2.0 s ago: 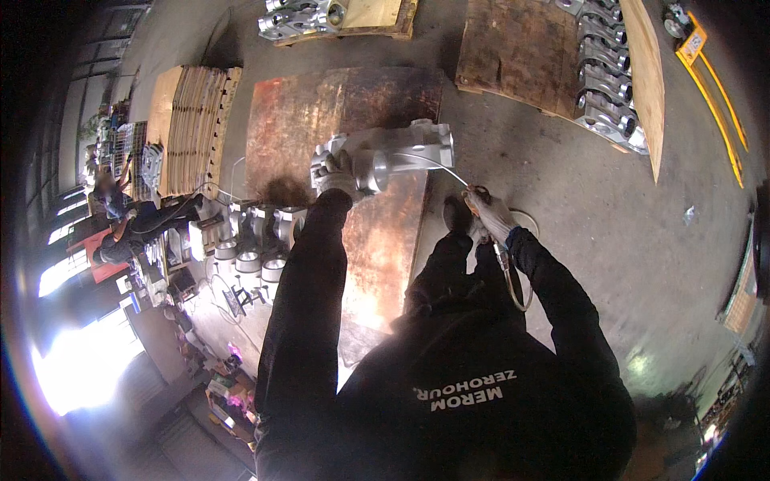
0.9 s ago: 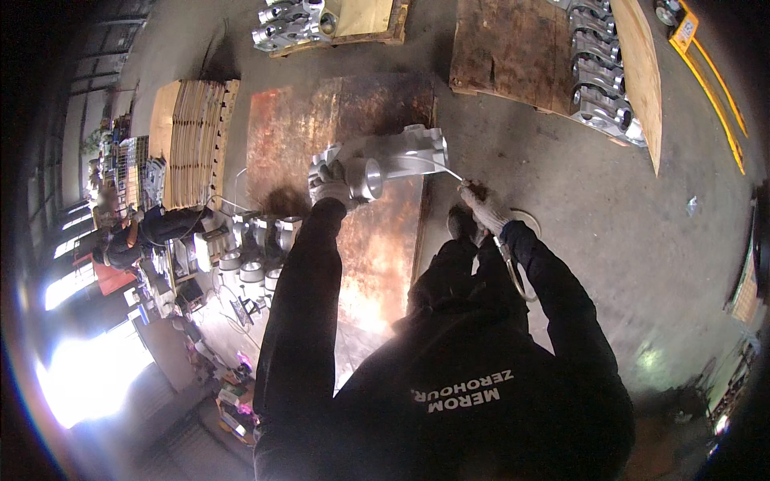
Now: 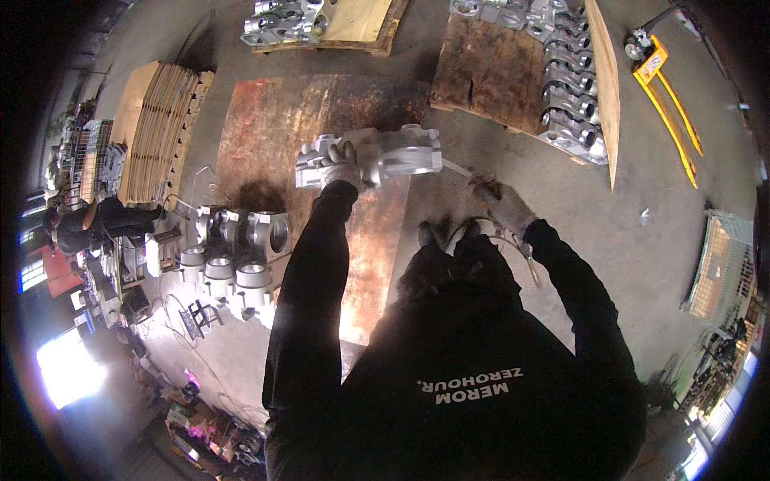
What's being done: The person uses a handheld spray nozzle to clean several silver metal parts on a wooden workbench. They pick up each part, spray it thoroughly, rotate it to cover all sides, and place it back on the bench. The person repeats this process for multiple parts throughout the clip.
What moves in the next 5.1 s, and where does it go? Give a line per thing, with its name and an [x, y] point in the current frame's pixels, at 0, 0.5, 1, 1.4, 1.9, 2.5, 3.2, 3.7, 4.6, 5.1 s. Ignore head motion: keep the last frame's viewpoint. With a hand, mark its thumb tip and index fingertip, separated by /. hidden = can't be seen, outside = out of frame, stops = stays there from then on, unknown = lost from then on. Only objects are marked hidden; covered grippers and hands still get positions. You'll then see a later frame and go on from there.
silver metal casting: [371, 156] [370, 158] [379, 154] [371, 159] [378, 156] [375, 162] [373, 160] [379, 157] [343, 164] [363, 168]
spray gun with long curved nozzle: [480, 182] [520, 167] [536, 162] [515, 189] [517, 189] [500, 185] [498, 183] [502, 164] [484, 177] [510, 222]
left hand: [373, 187]/[347, 144] [374, 182]/[341, 147] [364, 187]/[327, 151] [354, 195]/[321, 156] [357, 195]/[321, 155] [350, 200]/[318, 160] [350, 198]/[316, 161] [359, 192]/[322, 154] [312, 166]/[308, 169] [335, 154]/[327, 169]
right hand: [477, 194]/[475, 197] [511, 178]/[509, 177] [527, 169]/[524, 180] [512, 187]/[516, 204] [513, 188]/[516, 204] [494, 184]/[498, 200] [497, 182]/[494, 184] [499, 169]/[498, 167] [488, 176]/[489, 190] [512, 222]/[509, 231]

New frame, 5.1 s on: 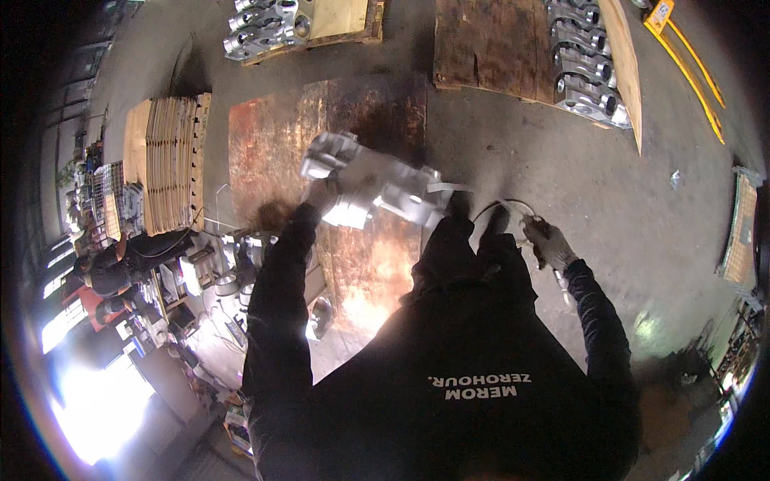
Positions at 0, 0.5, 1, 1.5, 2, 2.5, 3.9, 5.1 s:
spray gun with long curved nozzle: [529, 222] [496, 226] [490, 226] [480, 222] [482, 238] [477, 232] [498, 236] [471, 175]
left hand: [340, 172]/[336, 187] [348, 171]/[312, 155] [350, 193]/[302, 180] [354, 186]/[304, 173] [349, 189]/[302, 174] [350, 186]/[301, 174] [352, 190]/[311, 170] [356, 201]/[306, 190]
right hand: [531, 224]/[529, 231] [498, 220]/[498, 226] [485, 230]/[486, 235] [476, 225]/[478, 236] [481, 242]/[480, 239] [476, 240]/[481, 234] [493, 234]/[495, 243] [466, 177]/[468, 190]

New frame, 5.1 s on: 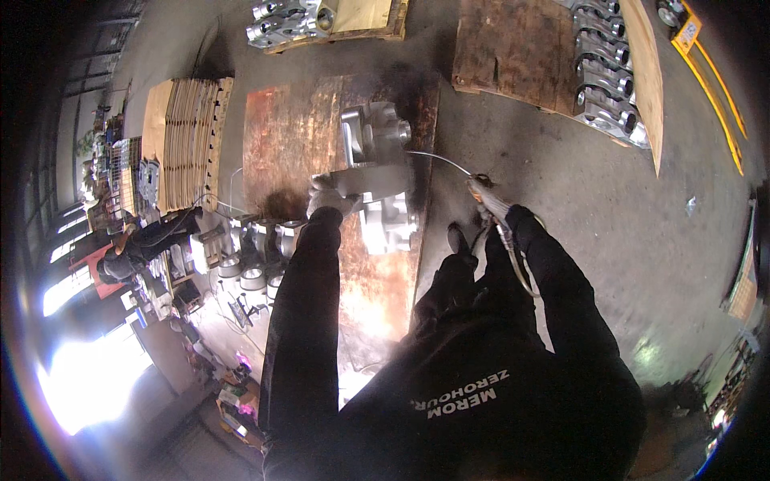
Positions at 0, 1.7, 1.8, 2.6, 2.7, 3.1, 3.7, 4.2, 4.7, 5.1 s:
silver metal casting: [374, 179] [373, 180] [371, 179] [375, 177] [374, 178] [406, 186] [389, 176] stops
spray gun with long curved nozzle: [478, 182] [483, 148] [491, 148] [522, 185] [506, 204] [559, 216] [491, 199] [477, 204] stops
left hand: [359, 197]/[311, 182] [342, 201]/[319, 199] [336, 204]/[324, 202] [330, 200]/[349, 191] [340, 197]/[354, 197] [353, 200]/[351, 190] [359, 184]/[350, 143] [361, 190]/[346, 141] stops
right hand: [472, 183]/[473, 196] [479, 150]/[482, 150] [483, 150]/[487, 151] [507, 193]/[510, 195] [499, 205]/[502, 199] [558, 213]/[553, 230] [485, 207]/[484, 215] [472, 202]/[466, 207] [469, 214]/[470, 221] [469, 211]/[470, 219]

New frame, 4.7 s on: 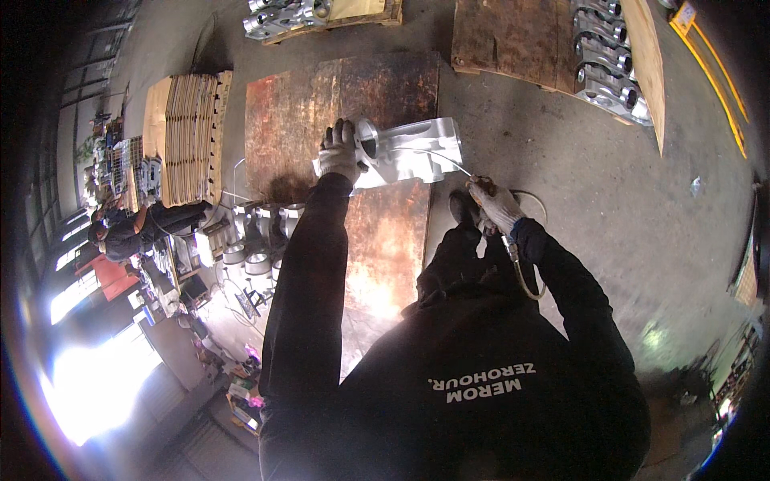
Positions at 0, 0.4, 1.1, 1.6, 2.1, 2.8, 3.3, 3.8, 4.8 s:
spray gun with long curved nozzle: [479, 183] [479, 180] [480, 197] [466, 192] [484, 188] [476, 176] [478, 174] [456, 176] [464, 143]
right hand: [472, 186]/[473, 194] [472, 183]/[473, 191] [477, 202]/[480, 217] [456, 196]/[464, 209] [481, 196]/[479, 210] [472, 181]/[483, 202] [471, 182]/[481, 199] [452, 176]/[465, 195] [459, 146]/[468, 165]

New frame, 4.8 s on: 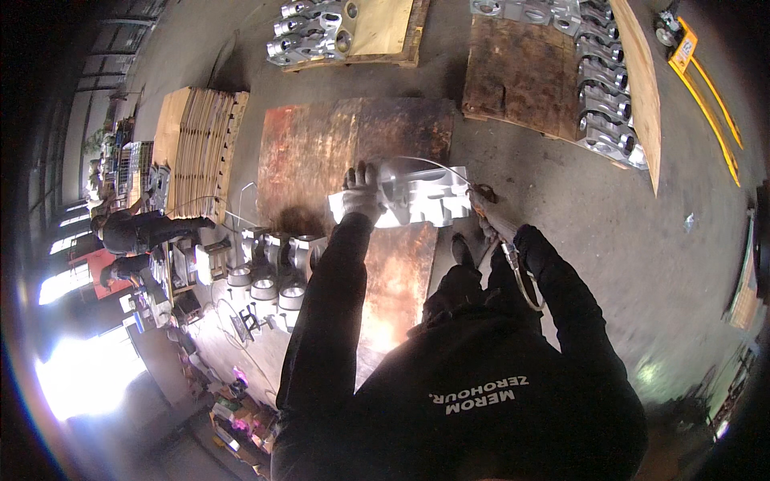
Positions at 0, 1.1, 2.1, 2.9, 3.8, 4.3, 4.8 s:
spray gun with long curved nozzle: [478, 192] [474, 207] [528, 221] [553, 223] [543, 224] [531, 215] [534, 218]
left hand: [383, 209]/[368, 164] [383, 209]/[368, 164] [401, 194]/[377, 157] [389, 198]/[362, 164] [383, 205]/[351, 170] [377, 206]/[356, 169] [385, 203]/[370, 165]
right hand: [473, 195]/[479, 212] [467, 206]/[474, 224] [524, 227]/[528, 219] [550, 221]/[555, 242] [540, 224]/[544, 238] [526, 217]/[533, 233] [531, 222]/[531, 225]

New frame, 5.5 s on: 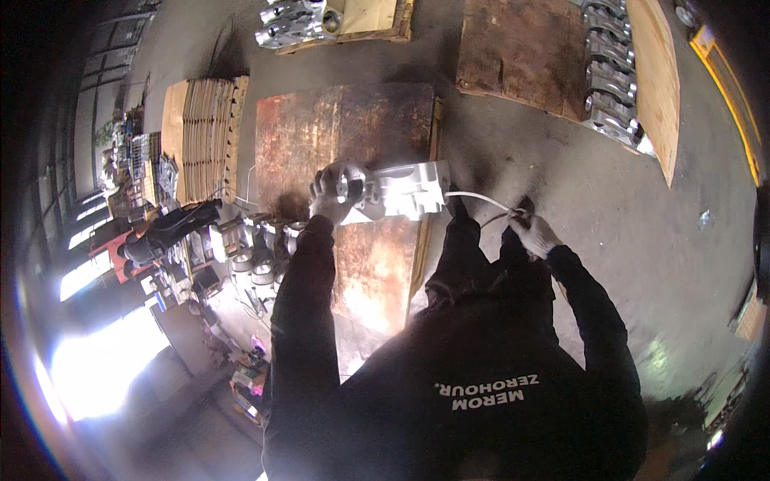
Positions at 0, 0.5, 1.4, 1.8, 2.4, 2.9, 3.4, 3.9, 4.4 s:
silver metal casting: [380, 192] [375, 199] [350, 167] [358, 163] [361, 191] [352, 200] stops
spray gun with long curved nozzle: [516, 215] [495, 229] [354, 124] [339, 119] [354, 145] [365, 143] [369, 219] [367, 231] [414, 241]
left hand: [357, 191]/[325, 169] [317, 163]/[316, 175] [322, 159]/[307, 156] [410, 202]/[398, 190] [404, 236]/[390, 224] [409, 314]/[418, 318] [394, 325]/[375, 312] [298, 288]/[272, 284] [307, 284]/[279, 276]
right hand: [514, 215]/[516, 214] [498, 250]/[496, 242] [358, 132]/[364, 118] [342, 123]/[345, 110] [358, 151]/[359, 134] [372, 147]/[370, 130] [372, 227]/[370, 202] [366, 237]/[381, 224] [407, 248]/[411, 238]

